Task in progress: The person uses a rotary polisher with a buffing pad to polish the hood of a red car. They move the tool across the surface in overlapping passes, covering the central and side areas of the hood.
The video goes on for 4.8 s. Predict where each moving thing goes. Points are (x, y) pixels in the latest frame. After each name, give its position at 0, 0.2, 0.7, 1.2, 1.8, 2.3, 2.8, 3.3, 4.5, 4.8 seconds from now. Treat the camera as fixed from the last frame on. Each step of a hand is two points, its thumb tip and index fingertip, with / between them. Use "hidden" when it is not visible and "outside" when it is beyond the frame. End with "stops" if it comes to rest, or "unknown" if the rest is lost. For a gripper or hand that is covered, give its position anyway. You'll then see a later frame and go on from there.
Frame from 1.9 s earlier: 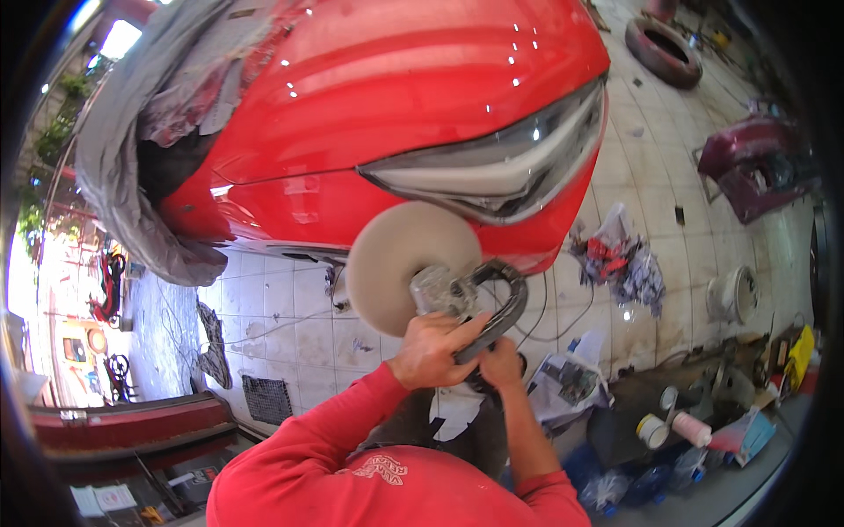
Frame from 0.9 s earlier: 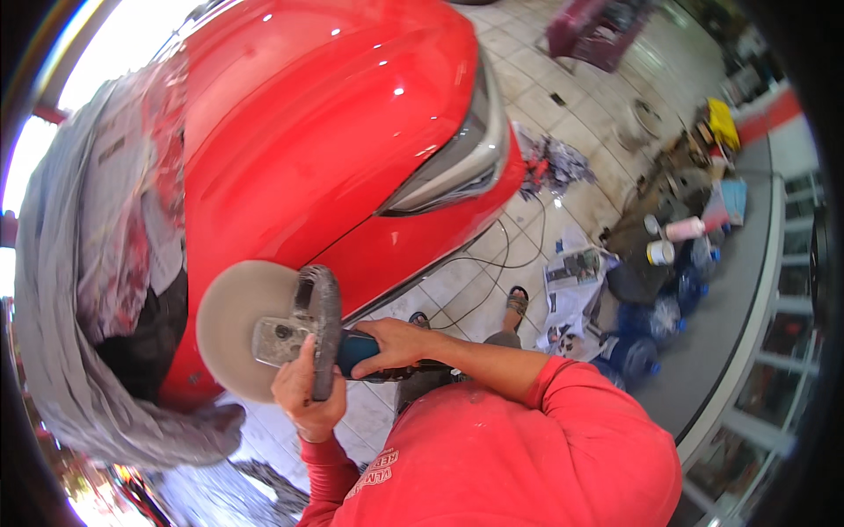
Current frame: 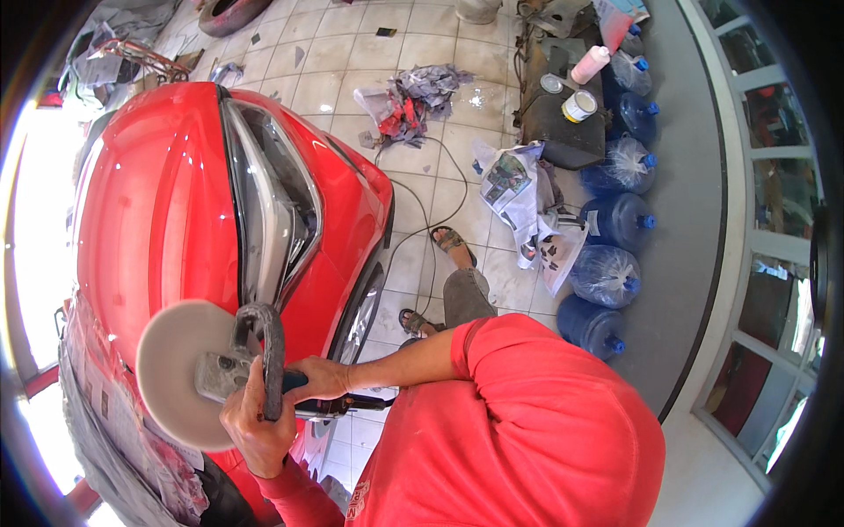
rotary polisher with buffing pad: (240, 377) (233, 338) (268, 442) (289, 353) (253, 471) (212, 257) (202, 410) (164, 408) (144, 358) (136, 360)
left hand: (284, 399)/(258, 358) (282, 375)/(264, 326) (308, 461)/(270, 438) (324, 395)/(265, 389) (251, 489)/(225, 486) (144, 241)/(135, 241) (177, 418)/(157, 429) (135, 427)/(132, 428) (108, 378)/(108, 378) (103, 370)/(101, 370)
right hand: (284, 404)/(282, 385) (282, 381)/(279, 360) (323, 441)/(309, 419) (370, 337)/(366, 325) (291, 463)/(273, 423) (248, 220)/(270, 217) (203, 390)/(224, 352) (140, 390)/(153, 355) (122, 320)/(145, 310) (118, 337)/(143, 330)

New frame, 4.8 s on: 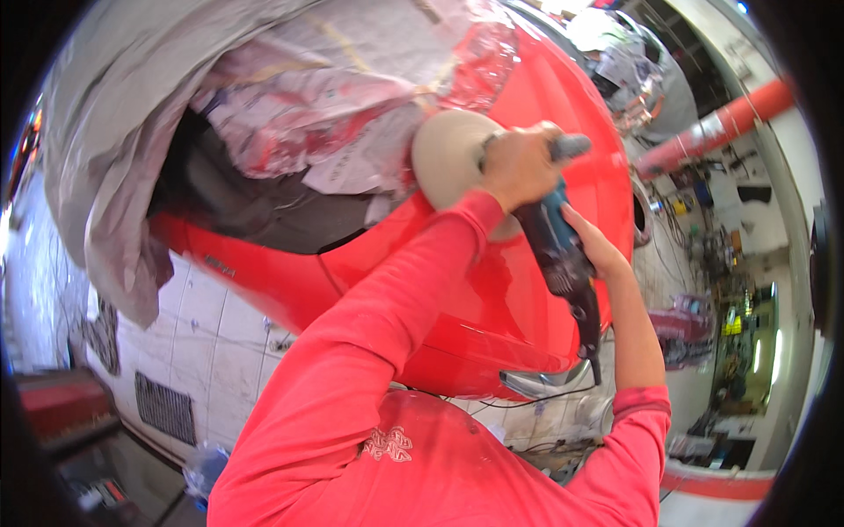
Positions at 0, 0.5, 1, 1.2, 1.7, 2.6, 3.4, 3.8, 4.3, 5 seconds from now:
rotary polisher with buffing pad: (530, 204) (591, 252) (640, 307) (634, 306) (581, 258) (653, 305) (632, 372) (613, 390) (612, 367) (607, 357)
left hand: (565, 163)/(555, 140) (612, 215)/(610, 197) (666, 291)/(659, 270) (668, 285)/(651, 268) (596, 176)/(585, 170) (671, 273)/(663, 259) (656, 342)/(649, 330) (643, 368)/(636, 357) (643, 355)/(637, 346) (640, 354)/(635, 348)
right hand: (565, 203)/(545, 230) (571, 373)/(572, 354) (599, 384)/(601, 383) (580, 388)/(581, 386) (537, 381)/(532, 372) (622, 363)/(616, 365) (581, 440)/(570, 445) (574, 458)/(560, 449) (583, 418)/(578, 415) (597, 395)/(589, 385)

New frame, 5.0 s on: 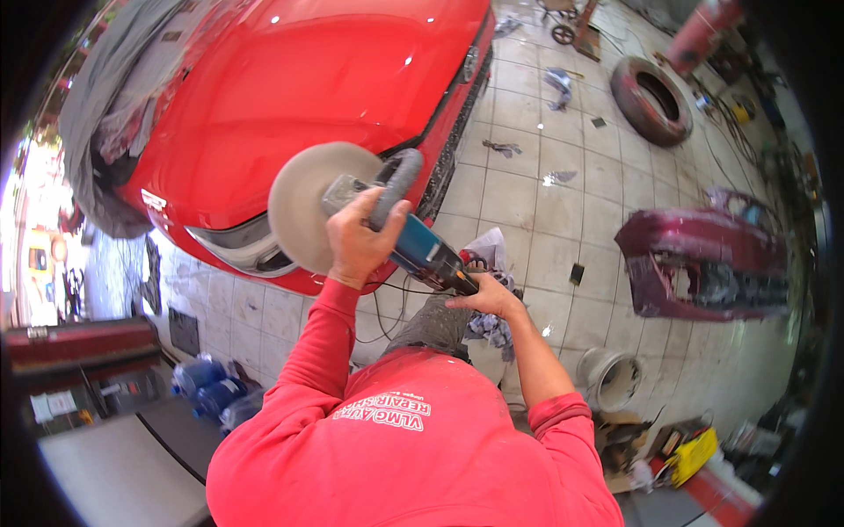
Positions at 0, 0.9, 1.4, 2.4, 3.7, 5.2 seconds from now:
rotary polisher with buffing pad: (382, 221) (454, 136) (502, 34) (469, 177) (471, 182) (443, 236)
left hand: (404, 204)/(387, 191) (506, 120)/(490, 105) (540, 17)/(522, 12) (506, 134)/(491, 144) (502, 142)/(486, 148) (424, 239)/(425, 248)
right hand: (448, 305)/(454, 290) (520, 214)/(521, 210) (536, 105)/(546, 109) (534, 154)/(524, 147) (501, 169)/(478, 174) (457, 237)/(445, 232)

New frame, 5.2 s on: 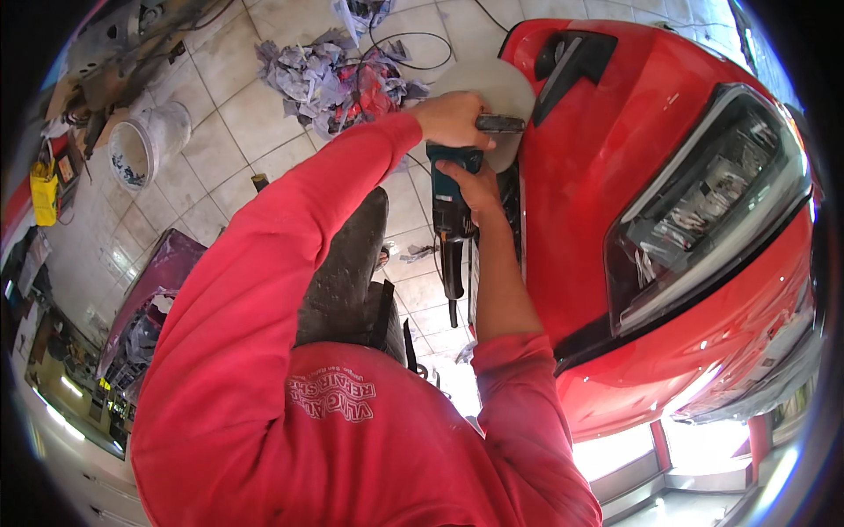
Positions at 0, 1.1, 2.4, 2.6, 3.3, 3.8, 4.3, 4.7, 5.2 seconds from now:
rotary polisher with buffing pad: (459, 155) (477, 271) (494, 287) (496, 326) (466, 322) (469, 299) (466, 168) (425, 133) (440, 125)
left hand: (490, 145)/(478, 127) (472, 356)/(479, 335) (530, 305)/(521, 276) (524, 357)/(525, 333) (464, 389)/(471, 373) (457, 372)/(468, 358) (472, 221)/(485, 206) (449, 149)/(447, 145) (474, 170)/(474, 167)
right hand: (439, 164)/(456, 153) (432, 298)/(447, 274) (454, 329)/(469, 271) (446, 369)/(471, 316) (428, 353)/(450, 326) (434, 325)/(454, 306) (425, 225)/(453, 205) (401, 171)/(412, 158) (417, 166)/(435, 157)

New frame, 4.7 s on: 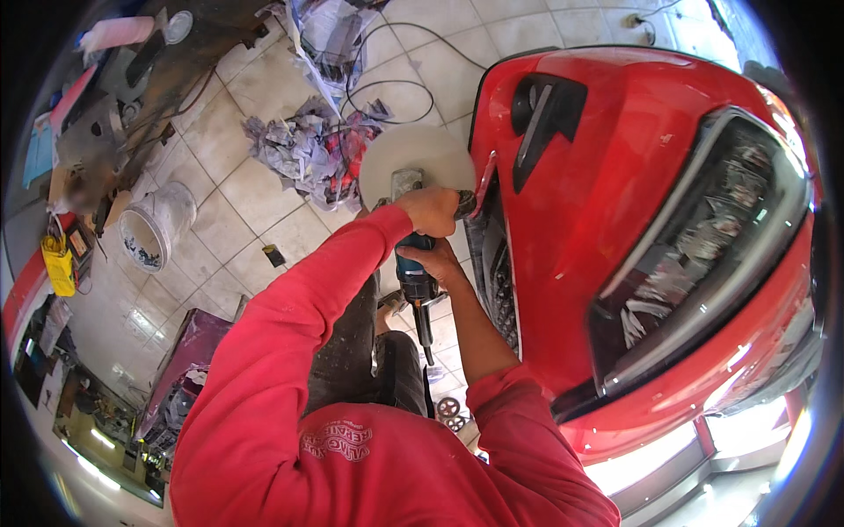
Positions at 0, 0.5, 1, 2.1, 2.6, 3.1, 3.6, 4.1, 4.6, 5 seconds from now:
rotary polisher with buffing pad: (415, 211) (430, 191) (425, 191) (424, 129) (451, 79) (474, 73) (494, 79) (509, 129) (476, 168) (460, 202)
left hand: (439, 227)/(437, 221) (468, 239)/(468, 235) (461, 249)/(461, 246) (443, 128)/(453, 122) (470, 75)/(479, 76) (478, 90)/(494, 88) (490, 81)/(515, 72) (488, 204)/(498, 180) (476, 239)/(494, 219) (477, 283)/(483, 257)
right hand: (399, 251)/(409, 232) (417, 231)/(433, 217) (400, 234)/(412, 220) (399, 149)/(418, 136) (423, 90)/(443, 82) (429, 108)/(460, 100) (447, 116)/(465, 112) (436, 211)/(469, 183) (426, 241)/(448, 213) (423, 262)/(437, 237)

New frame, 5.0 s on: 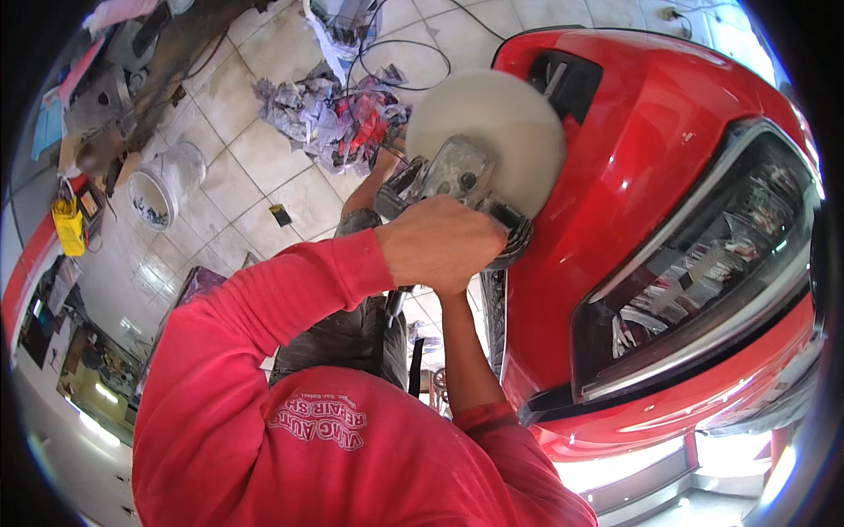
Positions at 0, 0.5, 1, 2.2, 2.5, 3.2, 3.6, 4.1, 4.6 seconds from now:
rotary polisher with buffing pad: (459, 178) (465, 158) (454, 247) (446, 242) (442, 162) (439, 288) (456, 356) (455, 367) (440, 315)
left hand: (462, 266)/(472, 239) (474, 245)/(482, 226) (440, 330)/(457, 310) (445, 297)/(463, 275) (460, 176)/(465, 162) (436, 373)/(450, 345) (450, 424)/(462, 408) (453, 416)/(464, 406) (446, 393)/(457, 376)
right hand: (419, 235)/(437, 210) (428, 219)/(447, 194) (426, 302)/(439, 274) (427, 292)/(451, 262) (417, 193)/(431, 176) (408, 341)/(440, 299) (425, 375)/(442, 358) (433, 381)/(452, 364) (419, 339)/(432, 324)

